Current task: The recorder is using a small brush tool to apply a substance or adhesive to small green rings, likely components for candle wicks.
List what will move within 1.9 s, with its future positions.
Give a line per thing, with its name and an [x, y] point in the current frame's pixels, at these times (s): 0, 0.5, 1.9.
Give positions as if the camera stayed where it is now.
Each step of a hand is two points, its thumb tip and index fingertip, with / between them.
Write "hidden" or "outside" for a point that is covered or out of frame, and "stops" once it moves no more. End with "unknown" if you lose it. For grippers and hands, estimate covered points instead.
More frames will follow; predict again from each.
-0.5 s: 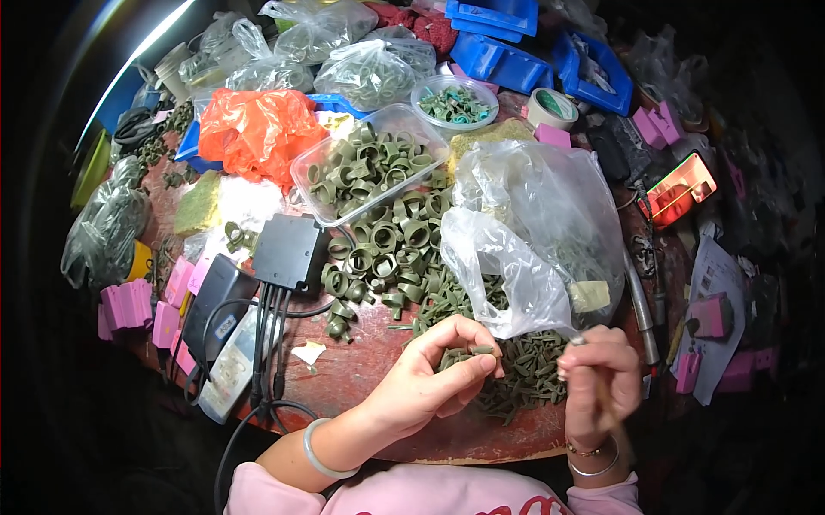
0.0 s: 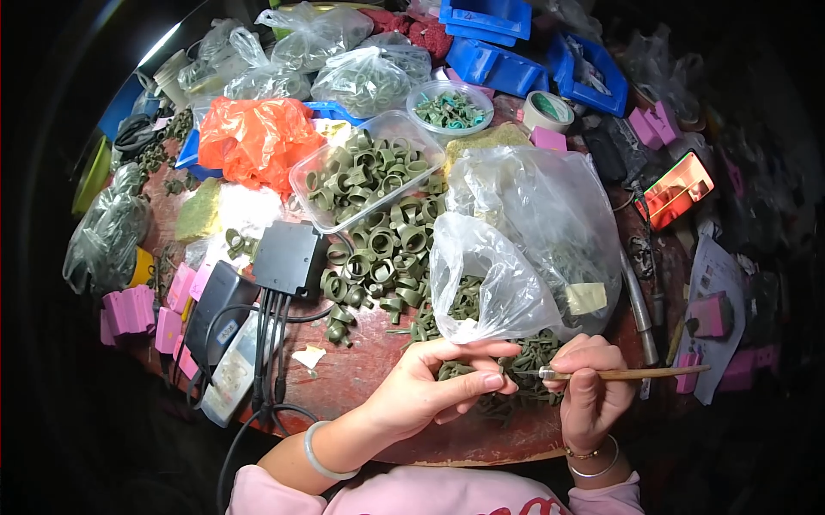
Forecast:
wooden-handled brush tool: [621, 373] [608, 386] [615, 382]
right hand: [575, 372]/[561, 362] [545, 380]/[547, 363] [564, 371]/[559, 358]

